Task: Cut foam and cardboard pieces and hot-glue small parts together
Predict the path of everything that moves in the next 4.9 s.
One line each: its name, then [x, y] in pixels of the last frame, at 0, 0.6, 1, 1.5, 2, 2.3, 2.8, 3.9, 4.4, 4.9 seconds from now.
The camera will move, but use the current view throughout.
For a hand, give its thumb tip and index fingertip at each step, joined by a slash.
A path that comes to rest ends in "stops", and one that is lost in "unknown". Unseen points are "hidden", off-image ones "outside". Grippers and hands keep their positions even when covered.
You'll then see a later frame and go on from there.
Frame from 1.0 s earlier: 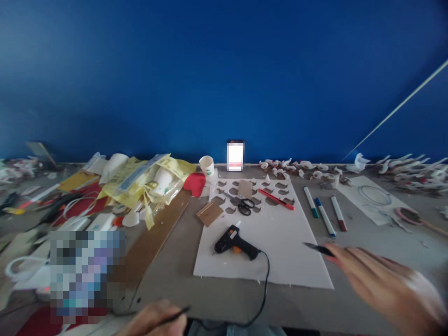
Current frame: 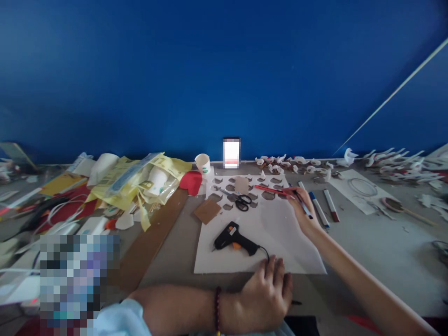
black pen with clear barrel: [303, 204] [282, 199] [290, 210] [287, 210] [287, 210] [287, 210] [285, 211] stops
right hand: [288, 196]/[287, 192] [269, 190]/[263, 185] [275, 203]/[270, 199] [274, 205]/[270, 204] [275, 205]/[271, 205] [274, 206]/[271, 205] [272, 208]/[268, 207] [272, 210]/[268, 208] stops

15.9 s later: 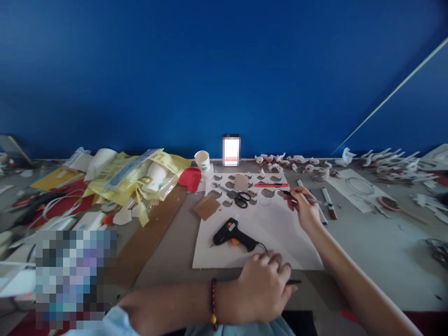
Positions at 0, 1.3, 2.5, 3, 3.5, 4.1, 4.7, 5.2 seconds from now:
black pen with clear barrel: [302, 197] [291, 273] [178, 214] [184, 206] [182, 213] stops
black pen cap: [292, 282] [264, 279] [173, 226] [176, 225] stops
red craft knife: [272, 186] [272, 186] [272, 186] [274, 188] [276, 192] [284, 192] [279, 207] [296, 207]
left hand: [298, 290]/[290, 268] [259, 290]/[254, 286] [172, 232]/[169, 226] [190, 224]/[184, 216] [302, 328]/[305, 296] [296, 315]/[289, 276] [302, 321]/[285, 264] [294, 314]/[281, 304]
right hand: [292, 192]/[292, 193] [278, 279]/[277, 275] [279, 187]/[272, 180] [280, 189]/[275, 187] [276, 195]/[273, 198] [283, 193]/[279, 194] [278, 202]/[276, 193] [283, 198]/[277, 196]

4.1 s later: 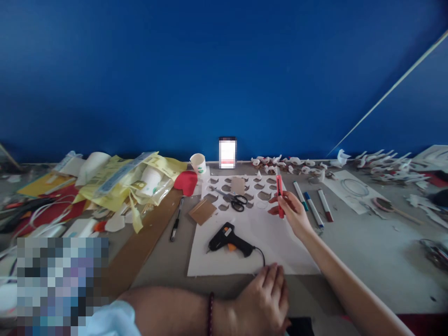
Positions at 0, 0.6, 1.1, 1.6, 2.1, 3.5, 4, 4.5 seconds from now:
red craft knife: [280, 196] [275, 211] [291, 212] [278, 218] [272, 218] [266, 217] [265, 219] [269, 219]
left hand: [293, 322]/[286, 281] [300, 330]/[282, 270] [292, 322]/[279, 312] [294, 326]/[284, 274] [285, 304]/[284, 276] [284, 296]/[283, 275] stops
right hand: [279, 197]/[275, 197] [274, 206]/[272, 196] [279, 202]/[273, 200] [267, 209]/[264, 206] [263, 210]/[262, 211] [258, 209]/[262, 214] [258, 213]/[261, 217] [262, 212]/[261, 213]

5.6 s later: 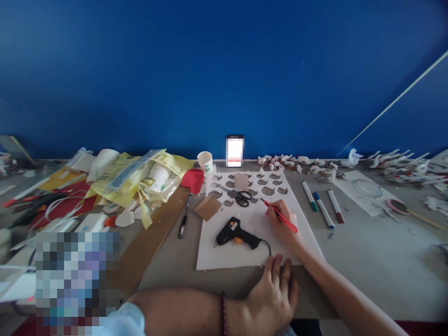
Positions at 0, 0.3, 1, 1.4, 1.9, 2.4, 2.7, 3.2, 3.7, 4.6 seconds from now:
red craft knife: [281, 217] [277, 217] [285, 217] [289, 213] [303, 207] [300, 208] [297, 211] [295, 212] stops
right hand: [271, 209]/[270, 210] [267, 210]/[268, 212] [274, 210]/[272, 211] [278, 207]/[276, 210] [284, 199]/[279, 196] [282, 205]/[278, 201] [280, 208]/[275, 205] [280, 207]/[274, 206] stops

